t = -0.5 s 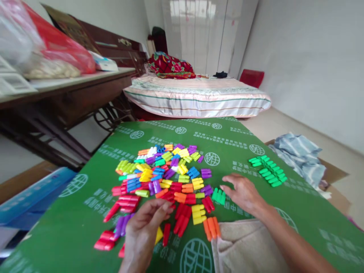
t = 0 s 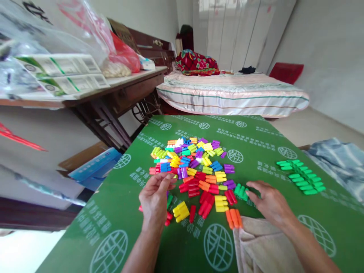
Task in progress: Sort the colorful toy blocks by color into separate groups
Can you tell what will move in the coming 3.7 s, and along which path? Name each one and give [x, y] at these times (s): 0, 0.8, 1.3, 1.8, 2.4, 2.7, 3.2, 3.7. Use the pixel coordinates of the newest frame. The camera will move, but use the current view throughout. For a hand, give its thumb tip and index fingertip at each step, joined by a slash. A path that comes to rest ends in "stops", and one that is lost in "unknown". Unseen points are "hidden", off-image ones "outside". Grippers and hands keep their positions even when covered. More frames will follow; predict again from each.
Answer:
left hand: [171, 175]/[169, 176] [147, 175]/[144, 174] [149, 175]/[146, 174] [175, 165]/[171, 160] [237, 170]/[237, 166] [266, 162]/[269, 157] [277, 159]/[283, 159] [279, 161]/[284, 160]

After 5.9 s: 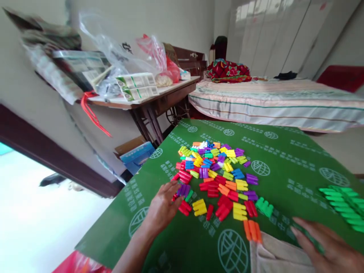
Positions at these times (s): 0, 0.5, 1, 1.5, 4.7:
purple multi-peg block: [183, 190] [183, 184] [177, 182] [178, 179] [181, 180]
left hand: [181, 195]/[182, 185] [186, 188]/[185, 177] [177, 186]/[177, 176] [185, 189]/[183, 182] [193, 208]/[193, 196]
right hand: [297, 235]/[292, 223] [289, 235]/[284, 226] [275, 227]/[270, 219] [275, 226]/[268, 220] [347, 220]/[357, 213]

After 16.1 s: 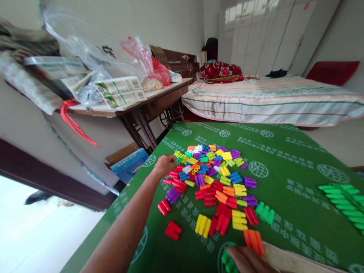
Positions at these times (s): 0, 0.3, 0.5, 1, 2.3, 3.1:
small green block: [178, 160] [199, 169] [223, 194] [251, 218] [274, 261] [284, 265]
left hand: [180, 163]/[177, 163] [200, 173]/[197, 170] [224, 196]/[220, 189] [263, 241]/[251, 212] [283, 268]/[260, 237] outside/[271, 245]

